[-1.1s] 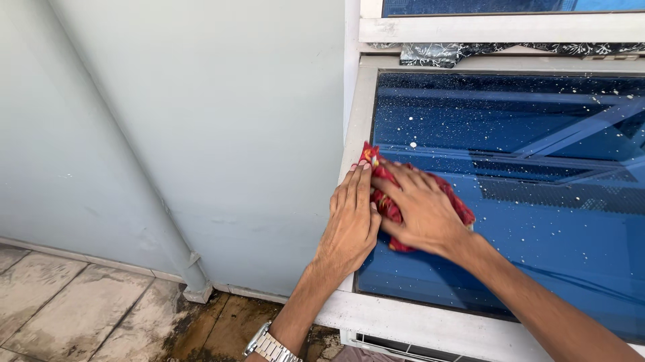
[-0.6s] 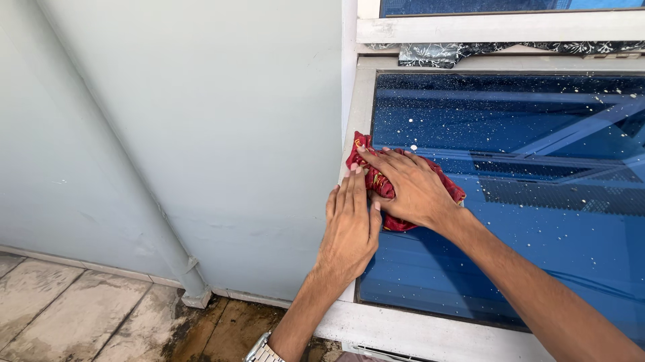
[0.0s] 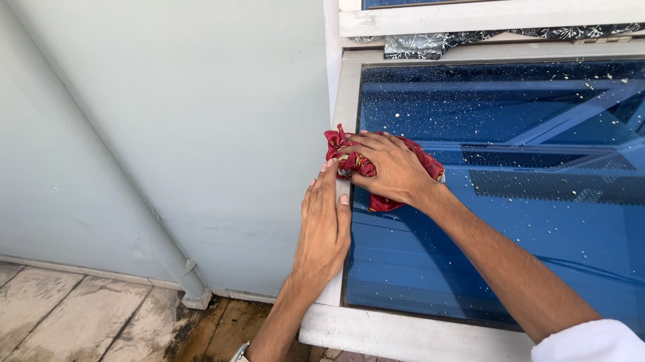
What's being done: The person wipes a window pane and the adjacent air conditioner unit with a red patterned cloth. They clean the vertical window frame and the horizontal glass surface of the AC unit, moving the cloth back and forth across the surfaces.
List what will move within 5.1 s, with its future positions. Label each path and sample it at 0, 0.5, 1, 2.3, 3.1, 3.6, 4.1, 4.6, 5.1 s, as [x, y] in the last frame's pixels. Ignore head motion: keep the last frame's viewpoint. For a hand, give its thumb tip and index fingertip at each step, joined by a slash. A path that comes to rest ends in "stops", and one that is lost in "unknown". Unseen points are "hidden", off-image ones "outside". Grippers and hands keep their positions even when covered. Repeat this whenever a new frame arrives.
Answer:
red patterned cloth: [381, 169] [364, 271] [388, 222] outside [630, 142] [617, 120] [614, 116] [588, 116] [604, 118]
left hand: [341, 196]/[328, 161] [324, 200]/[318, 165] [367, 227]/[343, 186] outside/[618, 203] [634, 227]/[584, 209] [634, 215]/[601, 218] [632, 210]/[601, 215] [631, 216]/[600, 223] [629, 223]/[596, 229]
right hand: [353, 180]/[347, 149] [345, 311]/[324, 273] [358, 239]/[348, 195] outside/[615, 149] [636, 170]/[593, 135] [630, 146]/[585, 114] [628, 141]/[579, 110] [595, 146]/[552, 110] [620, 146]/[569, 119]

